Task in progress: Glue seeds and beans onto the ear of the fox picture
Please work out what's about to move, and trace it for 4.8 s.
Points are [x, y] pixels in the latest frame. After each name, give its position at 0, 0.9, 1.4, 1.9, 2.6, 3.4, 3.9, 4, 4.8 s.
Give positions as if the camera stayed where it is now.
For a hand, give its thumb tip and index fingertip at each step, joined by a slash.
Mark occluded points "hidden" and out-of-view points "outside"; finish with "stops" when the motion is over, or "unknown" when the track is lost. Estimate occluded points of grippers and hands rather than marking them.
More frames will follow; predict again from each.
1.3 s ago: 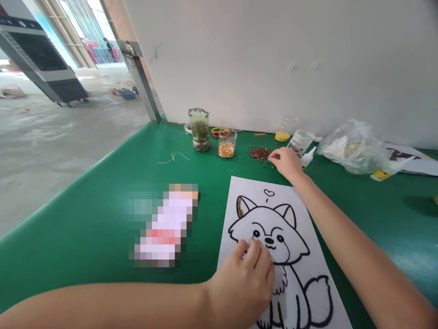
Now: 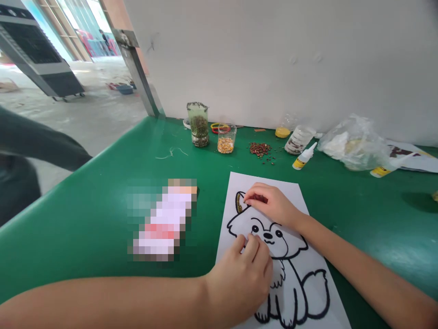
right hand: [248, 200]/[246, 203] [247, 199]/[246, 202] [245, 199]/[244, 202] [245, 201]/[244, 204] [244, 203]/[244, 205] [245, 203]/[244, 206] [245, 203]/[243, 206] [247, 200]/[246, 203] [274, 154]/[267, 153]

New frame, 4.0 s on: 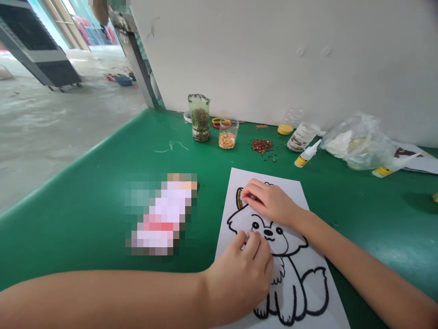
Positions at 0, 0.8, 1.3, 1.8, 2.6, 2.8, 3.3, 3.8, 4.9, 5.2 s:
right hand: [248, 196]/[246, 199] [276, 150]/[269, 150] [272, 150]/[267, 150] [271, 149]/[269, 152] [248, 196]/[245, 197] [249, 196]/[246, 198] [247, 196]/[245, 199] [246, 196]/[244, 200] [246, 197]/[242, 201] [249, 194]/[246, 197]

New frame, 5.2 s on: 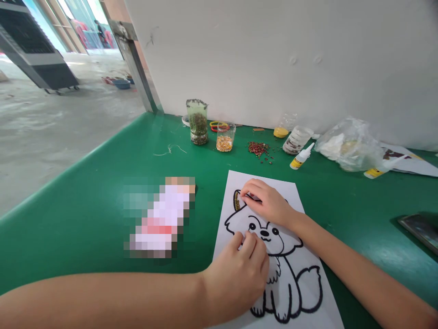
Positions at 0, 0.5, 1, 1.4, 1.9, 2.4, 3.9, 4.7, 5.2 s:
right hand: [246, 196]/[243, 199] [274, 160]/[271, 158] [266, 153]/[262, 155] [264, 154]/[262, 155] [252, 180]/[251, 183] [255, 200]/[253, 203] [243, 195]/[243, 199] stops

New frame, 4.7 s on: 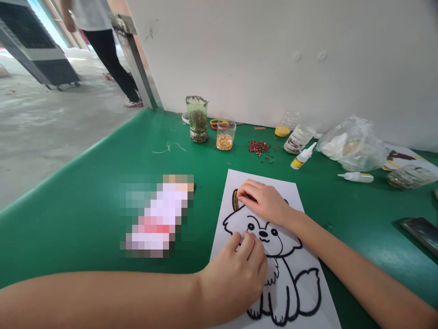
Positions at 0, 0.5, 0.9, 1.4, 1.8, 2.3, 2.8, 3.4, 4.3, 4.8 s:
small white glue bottle with yellow label: [302, 157] [302, 157] [302, 157] [302, 157] [302, 157] [301, 153] [303, 150] [274, 157] [252, 165] [250, 170]
right hand: [241, 197]/[241, 200] [242, 197]/[240, 201] [243, 196]/[241, 200] [272, 179]/[268, 177] [307, 176]/[317, 171] [289, 160]/[298, 159] [292, 156]/[292, 158] [280, 161]/[278, 161] [258, 158]/[248, 160] [253, 158]/[249, 165]

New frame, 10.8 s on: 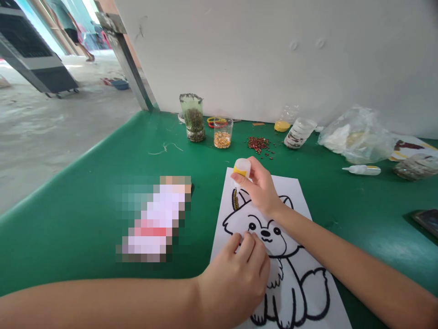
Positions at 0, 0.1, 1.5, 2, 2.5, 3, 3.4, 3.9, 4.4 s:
small white glue bottle with yellow label: [241, 172] [240, 172] [297, 143] [295, 143] stops
right hand: [233, 174]/[244, 177] [232, 176]/[243, 179] [282, 152]/[300, 136] [274, 149]/[267, 151] [261, 150]/[257, 153] [262, 150]/[259, 153] [260, 152]/[258, 156] [245, 195]/[246, 197] [245, 195]/[245, 198]

